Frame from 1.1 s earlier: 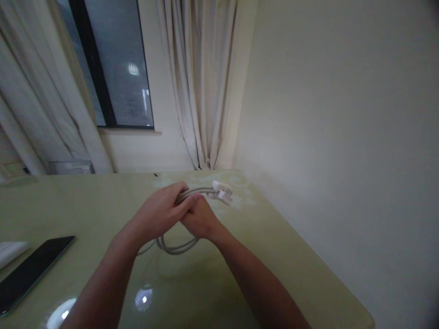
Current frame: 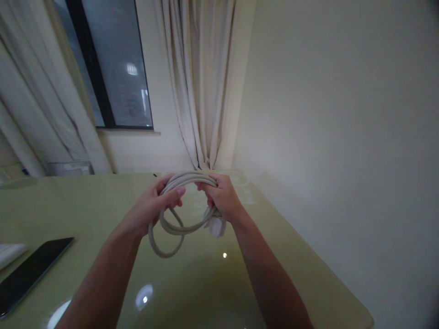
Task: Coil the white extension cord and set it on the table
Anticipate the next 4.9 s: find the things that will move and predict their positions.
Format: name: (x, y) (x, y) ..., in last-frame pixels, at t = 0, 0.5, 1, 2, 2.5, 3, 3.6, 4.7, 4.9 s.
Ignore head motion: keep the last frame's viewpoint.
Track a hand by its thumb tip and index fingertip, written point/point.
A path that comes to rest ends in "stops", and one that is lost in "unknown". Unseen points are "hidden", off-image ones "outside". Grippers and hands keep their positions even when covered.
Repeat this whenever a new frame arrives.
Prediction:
white extension cord with socket block: (187, 210) (218, 201) (236, 205) (239, 205) (239, 205) (239, 205) (234, 205) (197, 194) (192, 205)
left hand: (189, 194)/(187, 186) (208, 188)/(210, 192) (226, 192)/(223, 190) (211, 224)/(209, 215) (202, 233)/(205, 229) unknown
right hand: (194, 181)/(198, 188) (224, 175)/(223, 181) (240, 190)/(241, 190) (189, 242)/(187, 225) (184, 240)/(179, 236) (181, 233)/(180, 231) (241, 195)/(245, 193) (203, 173)/(204, 175) (198, 177)/(198, 177)

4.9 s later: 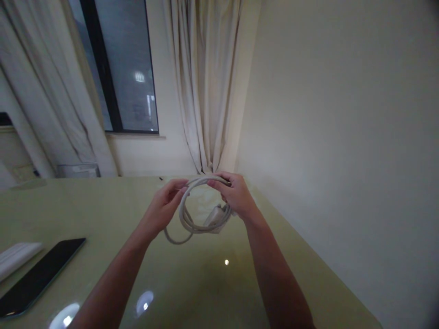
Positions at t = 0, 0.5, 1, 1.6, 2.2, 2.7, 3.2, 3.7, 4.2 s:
white extension cord with socket block: (202, 208) (200, 212) (192, 199) (189, 204) (179, 197) (172, 165) (192, 175) (196, 198) (196, 209)
left hand: (188, 189)/(189, 186) (193, 188)/(189, 196) (151, 178)/(149, 184) (160, 179)/(146, 190) (148, 176)/(128, 187) (107, 205)/(85, 210) (134, 170)/(122, 188) (159, 197)/(156, 196) (170, 204)/(164, 204)
right hand: (206, 182)/(206, 182) (212, 181)/(210, 187) (225, 172)/(225, 180) (214, 198)/(227, 190) (194, 214)/(212, 214) (223, 178)/(226, 189) (250, 170)/(254, 181) (235, 177)/(236, 182) (232, 188)/(232, 190)

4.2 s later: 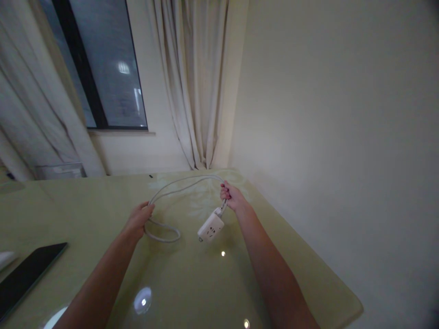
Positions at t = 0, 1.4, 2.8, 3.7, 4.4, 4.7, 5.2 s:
white extension cord with socket block: (187, 205) (193, 209) (188, 202) (181, 217) (184, 218) (189, 218) (194, 207)
left hand: (160, 201)/(154, 201) (208, 218)/(205, 216) (166, 193)/(162, 196) (199, 192)/(204, 188) (173, 181)/(177, 179) (131, 169)/(138, 175) (136, 174)/(142, 173)
right hand: (224, 182)/(224, 184) (222, 174)/(222, 174) (213, 169)/(217, 161) (200, 171)/(197, 175) (205, 169)/(199, 170) (241, 156)/(233, 157) (254, 151)/(248, 147)

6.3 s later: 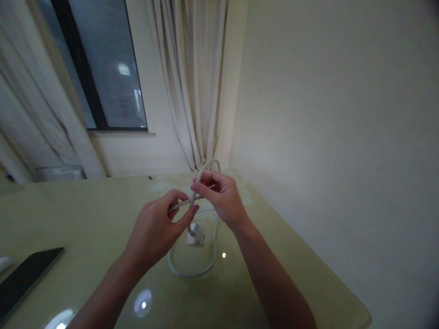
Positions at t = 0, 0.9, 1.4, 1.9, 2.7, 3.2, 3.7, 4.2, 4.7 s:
white extension cord with socket block: (195, 221) (192, 229) (191, 228) (193, 227) (194, 234) (195, 232) (204, 235) (230, 233) (217, 246)
left hand: (197, 207)/(187, 204) (186, 197)/(180, 194) (188, 197)/(179, 198) (185, 194)/(182, 194) (172, 190)/(180, 195) (127, 174)/(128, 189) (111, 189)/(110, 183) (84, 192)/(81, 190) (207, 216)/(204, 193)
right hand: (192, 183)/(194, 184) (209, 170)/(193, 180) (213, 169)/(191, 189) (217, 164)/(198, 179) (184, 209)/(183, 190) (203, 189)/(204, 196) (214, 224)/(222, 231) (260, 232)/(263, 239) (213, 253)/(214, 253)

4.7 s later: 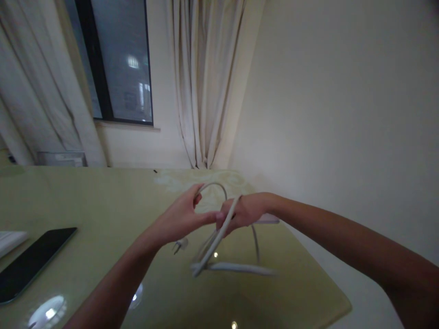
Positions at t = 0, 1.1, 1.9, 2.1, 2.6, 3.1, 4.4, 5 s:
white extension cord with socket block: (225, 233) (211, 191) (200, 204) (194, 210) (190, 206) (197, 198) (209, 181) (209, 185)
left hand: (219, 206)/(214, 187) (150, 169)/(148, 162) (179, 175)/(181, 167) (174, 176)/(179, 165) (191, 188)/(178, 177) (181, 194)/(172, 187) (133, 171)/(128, 181) (161, 175)/(166, 169)
right hand: (221, 240)/(220, 240) (250, 177)/(251, 178) (218, 194)/(217, 195) (206, 197)/(208, 200) (200, 189)/(197, 189) (210, 180)/(205, 176) (265, 166)/(266, 171) (256, 163)/(254, 156)

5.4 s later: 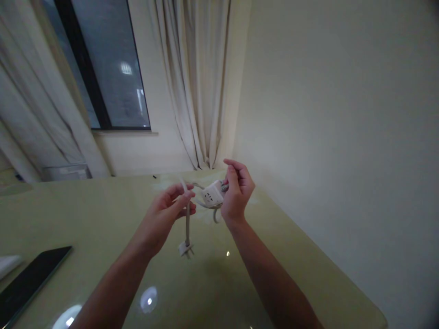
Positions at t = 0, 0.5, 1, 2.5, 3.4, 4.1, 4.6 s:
white extension cord with socket block: (203, 203) (187, 219) (179, 222) (170, 216) (184, 199) (178, 209) (174, 219)
left hand: (195, 193)/(194, 189) (197, 195)/(196, 190) (179, 188)/(177, 193) (176, 190)/(172, 183) (190, 217)/(188, 191) (177, 191)/(172, 205) (175, 196)/(174, 202)
right hand: (231, 166)/(226, 162) (194, 177)/(188, 175) (186, 195)/(184, 184) (180, 218)/(182, 212) (191, 186)/(195, 189) (192, 195)/(194, 194) (192, 190)/(190, 193)

